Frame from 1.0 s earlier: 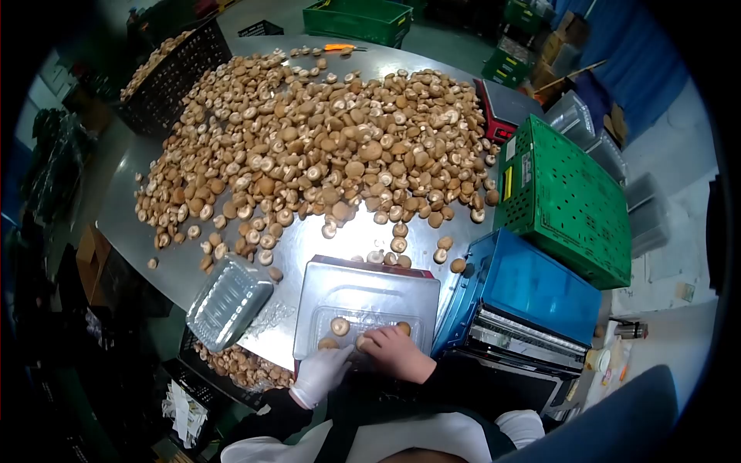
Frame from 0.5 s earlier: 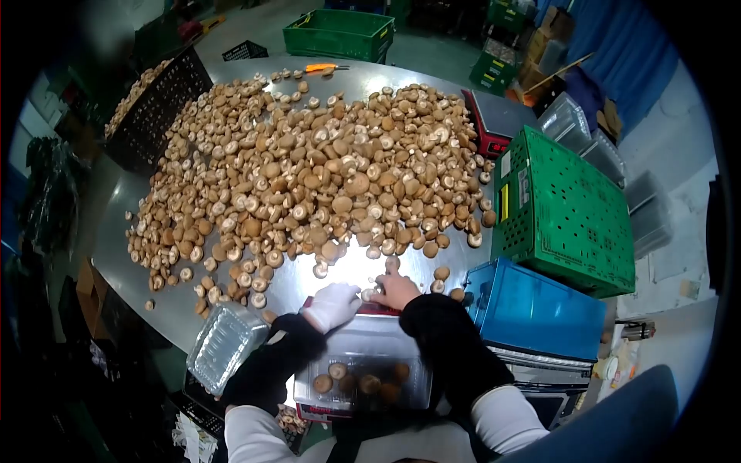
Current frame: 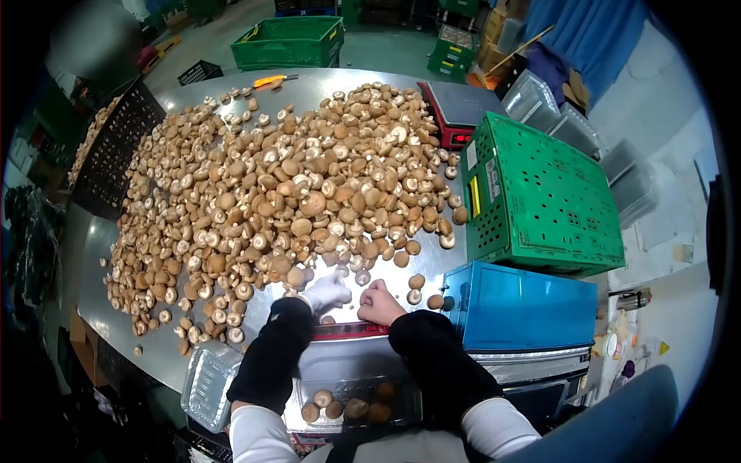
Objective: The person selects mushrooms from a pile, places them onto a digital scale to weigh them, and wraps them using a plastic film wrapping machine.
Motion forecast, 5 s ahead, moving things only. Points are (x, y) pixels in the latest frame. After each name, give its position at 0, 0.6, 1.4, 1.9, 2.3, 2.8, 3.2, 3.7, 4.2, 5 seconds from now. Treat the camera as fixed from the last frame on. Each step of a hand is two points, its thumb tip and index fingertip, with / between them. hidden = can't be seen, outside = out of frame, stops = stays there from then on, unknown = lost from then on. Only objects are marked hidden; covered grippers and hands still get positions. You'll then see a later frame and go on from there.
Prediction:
first small handful of brown mushrooms: (368, 301) (372, 297) (372, 249) (385, 261) (383, 388) (385, 394) (388, 385) (376, 412) (373, 413) (369, 415)
small handful of shiitake mushrooms: hidden hidden hidden (362, 274) (339, 399) (337, 416) (333, 407) stops
left hand: (347, 292)/(344, 288) (354, 280)/(363, 267) (352, 278)/(349, 278) (373, 285)/(362, 273) (352, 408)/(343, 384) (347, 427)/(327, 392) (344, 428)/(344, 411) (350, 434)/(342, 424) (374, 424)/(378, 409) (290, 450)/(283, 436)
right hand: (360, 313)/(362, 306) (361, 304)/(366, 298) (364, 254)/(373, 236) (375, 278)/(379, 257) (380, 404)/(377, 380) (388, 412)/(385, 383) (389, 388)/(388, 372) (379, 425)/(381, 417) (391, 404)/(378, 391) (370, 429)/(368, 416)

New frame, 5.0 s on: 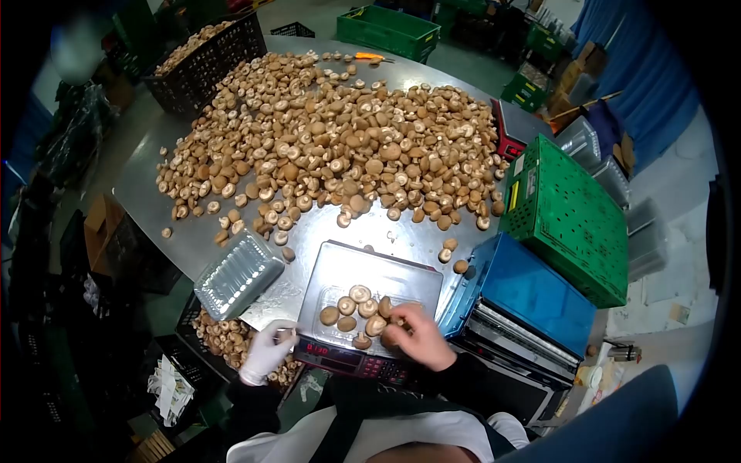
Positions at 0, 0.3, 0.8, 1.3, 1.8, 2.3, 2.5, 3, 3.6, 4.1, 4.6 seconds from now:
first small handful of brown mushrooms: (391, 318) (399, 316) (407, 312) (407, 312) (407, 312) (407, 312) hidden hidden hidden hidden hidden
handful of white-stemmed mushrooms: hidden hidden hidden (424, 220) (412, 231) (429, 241) (407, 291) (373, 310) (378, 313) stops
few brown mushrooms: hidden hidden hidden hidden hidden (375, 213) (357, 267) (335, 300) stops
round brown mushroom: hidden hidden hidden hidden hidden hidden hidden hidden (425, 323) (427, 313) (353, 362)
left hand: (296, 344)/(295, 329) (332, 308)/(328, 281) (341, 312)/(340, 291) (380, 222)/(382, 215) (396, 224)/(404, 212) (378, 209)/(380, 205) (353, 263)/(365, 257) (332, 329)/(342, 307) (350, 341)/(352, 324) (317, 342)/(314, 327) (357, 372)/(351, 351)
right hand: (390, 329)/(392, 316) (414, 317)/(414, 305) (423, 246)/(426, 239) (415, 225)/(426, 216) (409, 234)/(417, 224) (444, 217)/(419, 222) (402, 293)/(396, 289) (369, 344)/(363, 309) (417, 330)/(418, 314) (415, 323)/(424, 302) (367, 378)/(359, 351)

